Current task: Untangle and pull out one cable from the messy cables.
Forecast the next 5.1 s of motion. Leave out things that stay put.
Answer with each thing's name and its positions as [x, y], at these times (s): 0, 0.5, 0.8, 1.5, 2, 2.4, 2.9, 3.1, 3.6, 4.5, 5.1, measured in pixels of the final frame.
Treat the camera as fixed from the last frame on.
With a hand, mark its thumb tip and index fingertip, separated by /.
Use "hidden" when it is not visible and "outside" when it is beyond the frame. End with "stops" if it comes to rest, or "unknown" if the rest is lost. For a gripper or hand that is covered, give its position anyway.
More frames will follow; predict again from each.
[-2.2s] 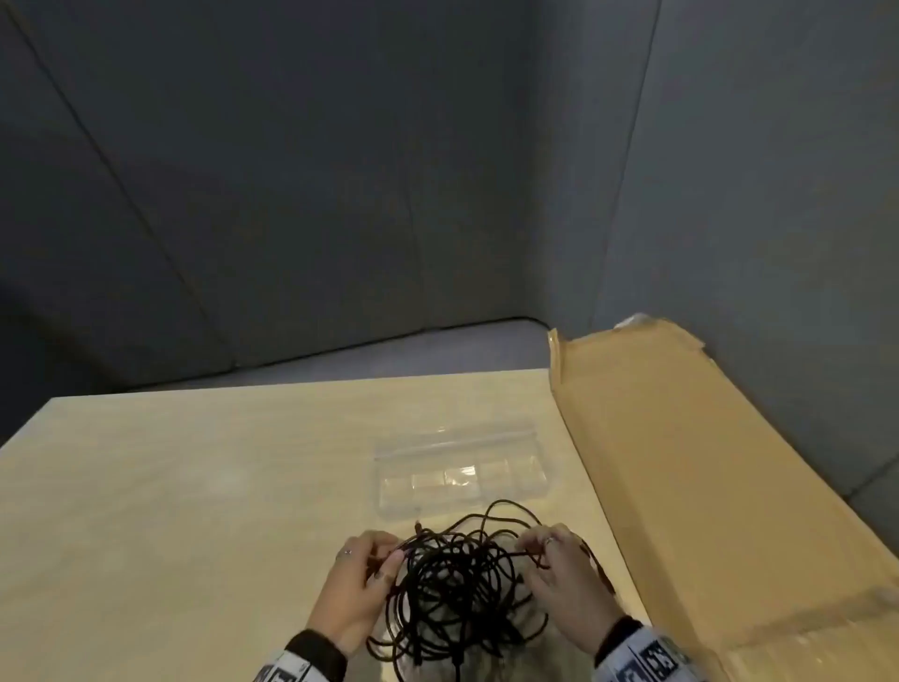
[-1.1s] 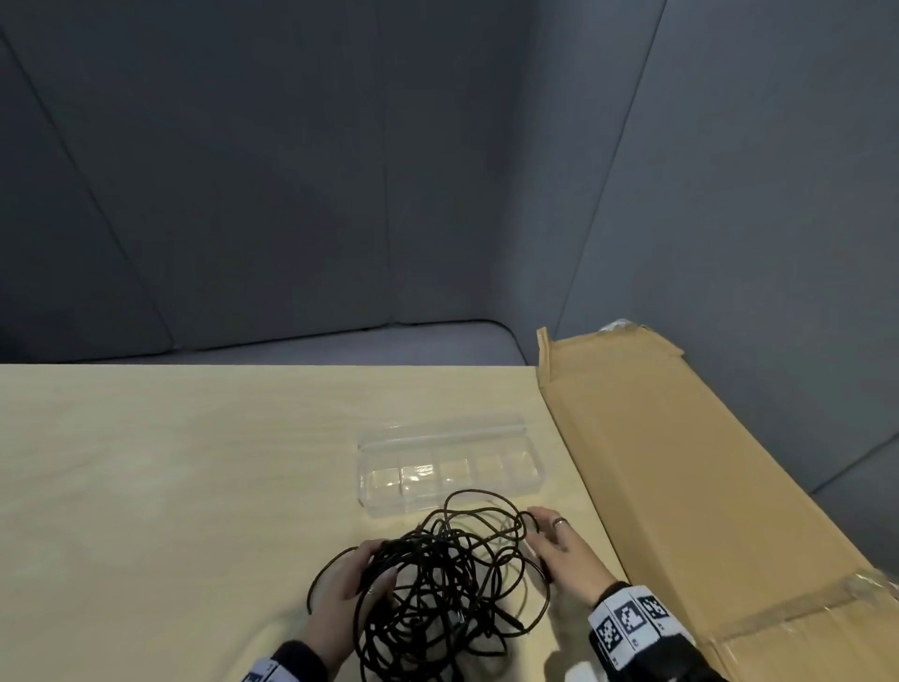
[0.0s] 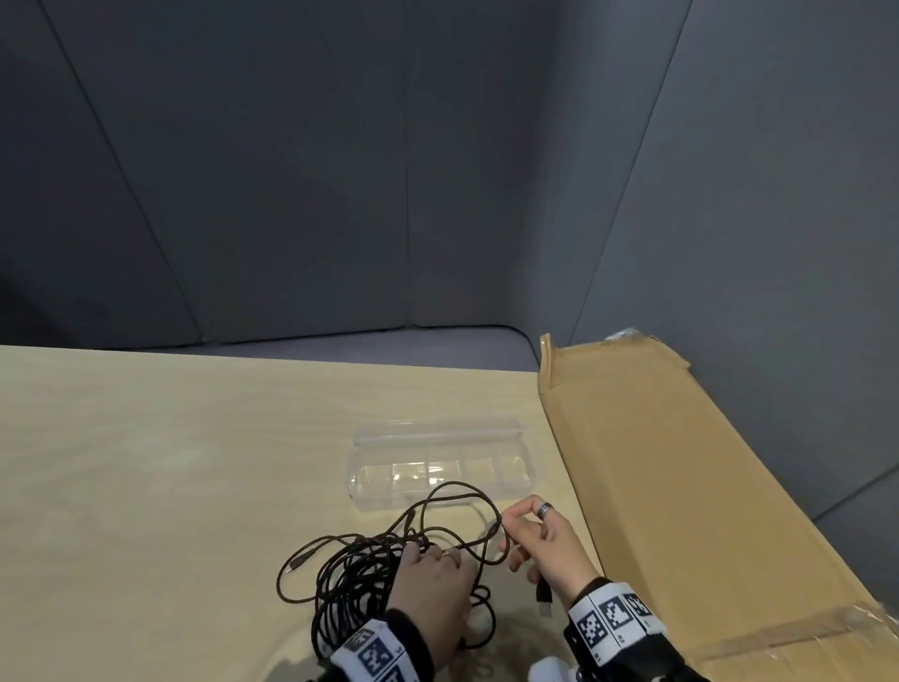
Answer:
tangled bundle of black cables: [377, 579] [411, 566] [407, 580] [407, 581] [420, 571] [420, 576] [421, 586] [425, 584] [443, 572] [425, 574] [424, 591]
left hand: [471, 591]/[466, 557] [386, 562]/[427, 546] [413, 539]/[436, 529] [387, 549]/[419, 541] [413, 568]/[420, 557] [435, 581]/[418, 543] [434, 612]/[435, 535] [387, 594]/[420, 593] [428, 591]/[406, 557] [405, 620]/[377, 475] [403, 558]/[402, 560]
right hand: [503, 515]/[507, 523] [502, 540]/[511, 544] [461, 530]/[455, 506] [452, 535]/[463, 554] [442, 609]/[465, 600] [431, 608]/[449, 607] [451, 495]/[433, 519] [493, 435]/[475, 456] [546, 507]/[543, 522] [471, 535]/[466, 541] [464, 534]/[464, 550]

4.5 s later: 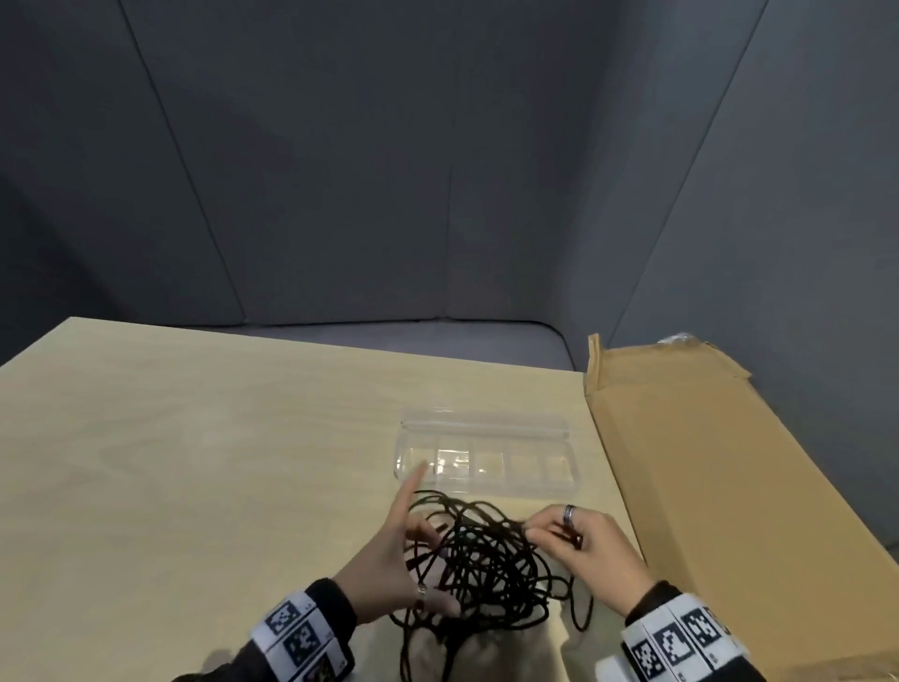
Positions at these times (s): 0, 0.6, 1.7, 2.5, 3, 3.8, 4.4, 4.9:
tangled bundle of black cables: [480, 570] [477, 586] [481, 601] [474, 593] [471, 598] [456, 614] [471, 612] [480, 622]
left hand: [461, 613]/[434, 467] [457, 552]/[457, 553] [480, 554]/[468, 557] [460, 518]/[484, 531] [431, 425]/[397, 443] [448, 444]/[456, 462] [341, 466]/[331, 445] [434, 665]/[440, 653]
right hand: [526, 535]/[521, 540] [517, 533]/[517, 550] [540, 551]/[547, 573] [561, 533]/[535, 533] [532, 577]/[539, 570] [508, 580]/[514, 579] [529, 583]/[503, 529] [522, 517]/[531, 564]

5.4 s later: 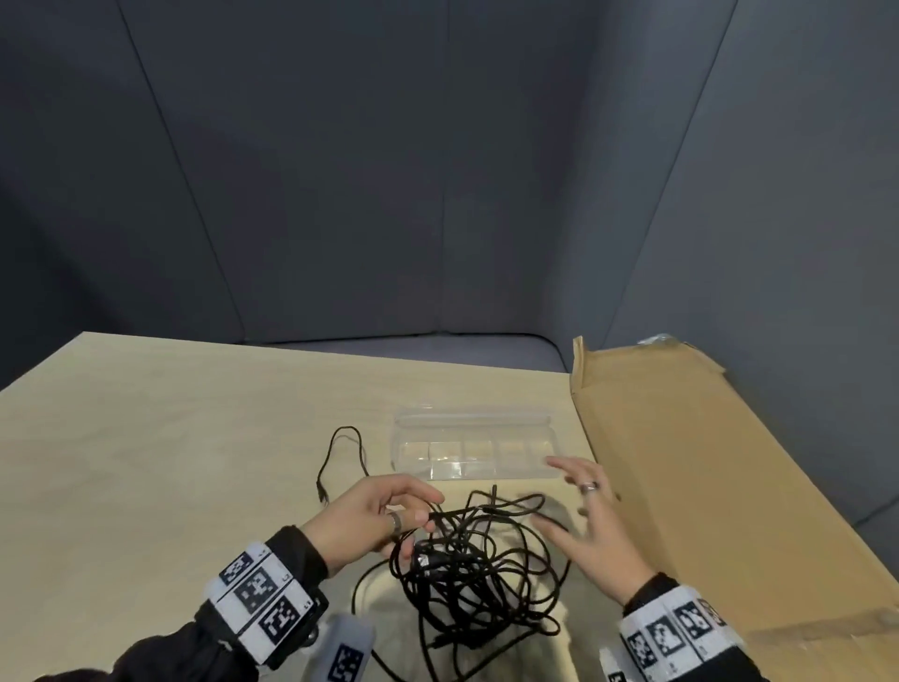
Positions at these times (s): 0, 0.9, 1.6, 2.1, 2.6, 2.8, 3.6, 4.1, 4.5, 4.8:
tangled bundle of black cables: [475, 574] [464, 579] [449, 595] [448, 592] [441, 589] [445, 584] [448, 590] [447, 579] [440, 569] [434, 566]
left hand: [429, 512]/[445, 501] [442, 461]/[441, 471] [474, 459]/[463, 431] [319, 349]/[329, 346] [433, 440]/[418, 458] [319, 362]/[328, 390] [440, 562]/[414, 562] [427, 527]/[412, 548] [421, 526]/[410, 531] [414, 530]/[410, 534]
right hand: [521, 524]/[537, 464] [435, 511]/[433, 505] [435, 448]/[456, 492] [459, 518]/[468, 552] [422, 514]/[420, 516] [465, 557]/[450, 543] [481, 571]/[466, 560] [485, 537]/[471, 546] [463, 523]/[456, 539] [452, 517]/[450, 523]

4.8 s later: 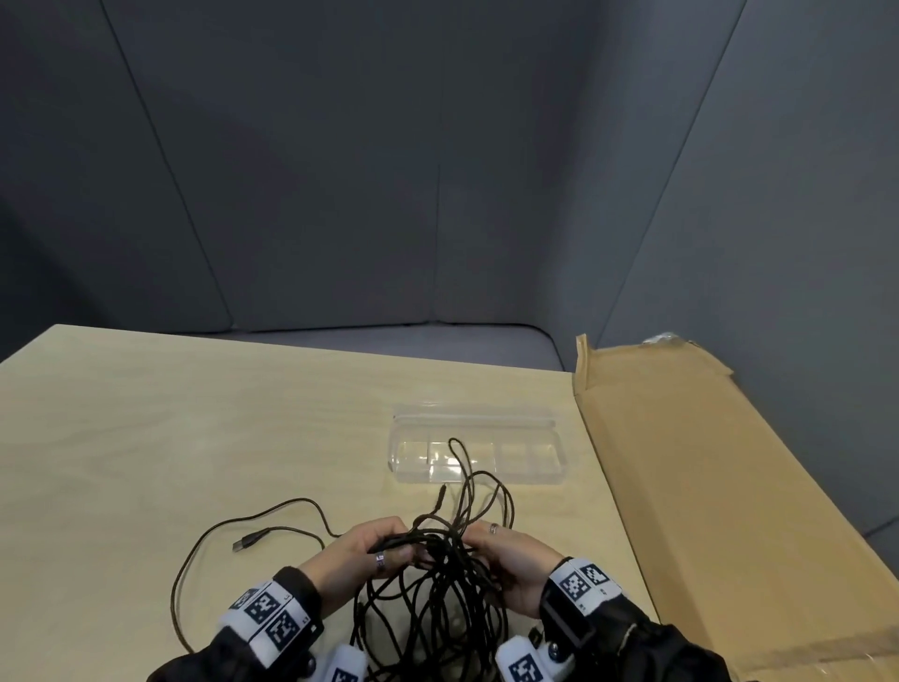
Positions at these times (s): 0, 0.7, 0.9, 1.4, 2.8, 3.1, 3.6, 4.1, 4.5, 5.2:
tangled bundle of black cables: [438, 591] [475, 610] [472, 637] [444, 628] [403, 580] [418, 601] [429, 633] [430, 611] [414, 586] [429, 602]
single black USB cable: hidden hidden hidden [591, 473] [612, 448] [518, 450] [548, 402] [766, 414] [679, 516] [611, 541]
left hand: [419, 555]/[413, 556] [439, 573]/[439, 564] [457, 559]/[435, 498] [430, 549]/[423, 524] [433, 478]/[427, 486] [482, 411]/[488, 455] [450, 537]/[430, 478] [398, 564]/[404, 522] [380, 513]/[377, 503] [382, 514]/[392, 478]
right hand: [456, 534]/[454, 540] [510, 500]/[518, 515] [507, 506]/[507, 521] [599, 426]/[593, 448] [654, 403]/[654, 395] [534, 517]/[526, 457] [542, 410]/[520, 443] outside/[884, 349] [734, 463]/[739, 506] [519, 494]/[511, 527]

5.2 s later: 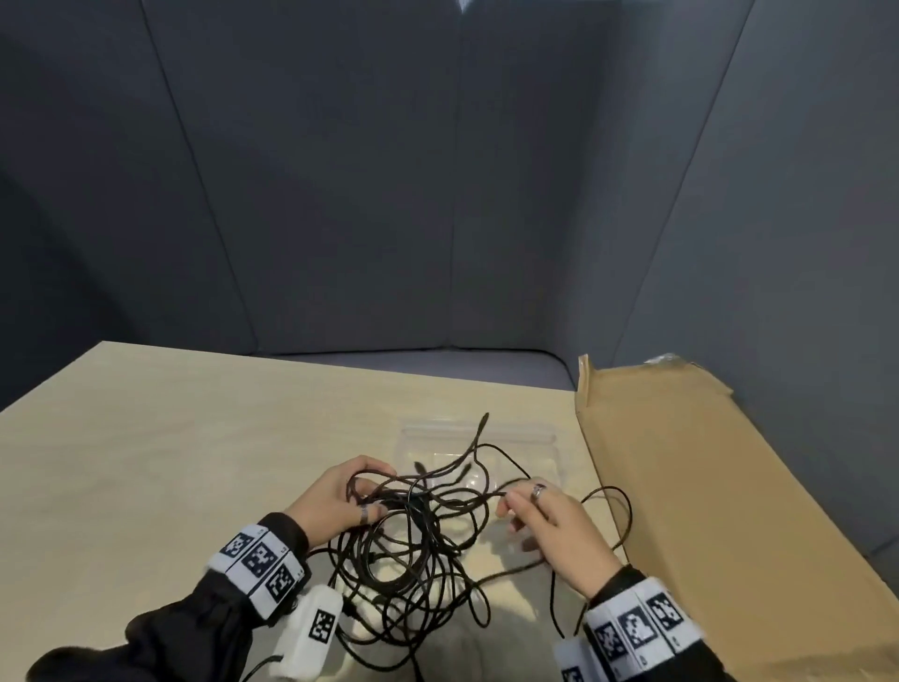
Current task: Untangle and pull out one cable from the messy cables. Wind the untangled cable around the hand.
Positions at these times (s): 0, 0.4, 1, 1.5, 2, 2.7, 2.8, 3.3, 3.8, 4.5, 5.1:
tangled bundle of black cables: [407, 555] [385, 549] [400, 534] [383, 528] [341, 563] [384, 560] [383, 563] [377, 548] [377, 548] [370, 570] [415, 584]
single black USB cable: [590, 534] [611, 533] [587, 510] [491, 483] [633, 473] [589, 554] [587, 555] [563, 545] [415, 378] [311, 422] [204, 500]
left hand: [383, 510]/[393, 477] [353, 518]/[374, 494] [379, 502]/[396, 473] [383, 475]/[388, 476] [330, 502]/[328, 522] [371, 514]/[364, 508] [372, 511]/[366, 506] [373, 494]/[366, 447] [478, 453]/[476, 364] [315, 430]/[290, 403] [336, 482]/[329, 464]
right hand: [506, 491]/[498, 521] [683, 441]/[702, 474] [470, 467]/[451, 457] [490, 407]/[487, 425] [734, 342]/[718, 353] [562, 654]/[562, 579] [561, 656]/[561, 588] [548, 575]/[548, 565] [448, 342]/[434, 347] [394, 588]/[387, 547] [422, 577]/[440, 563]

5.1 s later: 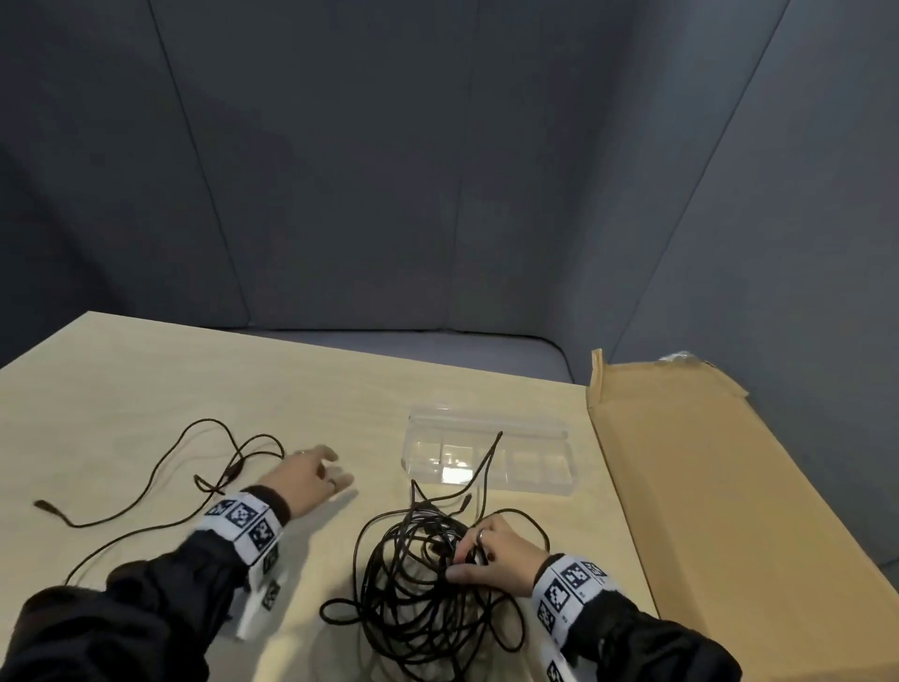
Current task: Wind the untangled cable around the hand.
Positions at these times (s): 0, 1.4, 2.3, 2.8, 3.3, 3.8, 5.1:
tangled bundle of black cables: [424, 584] [477, 573] [460, 592] [469, 611] [470, 598] [456, 586] [441, 550]
left hand: [345, 477]/[335, 457] [467, 538]/[455, 506] [406, 560]/[441, 559] [524, 580]/[511, 536] [469, 576]/[467, 546] [458, 572]/[444, 548] [460, 605]/[467, 602]
right hand: [439, 583]/[455, 566] [561, 502]/[548, 519] [530, 536]/[536, 539] [528, 541]/[531, 550] [490, 572]/[495, 577] [496, 545]/[489, 543] [609, 471]/[589, 462]

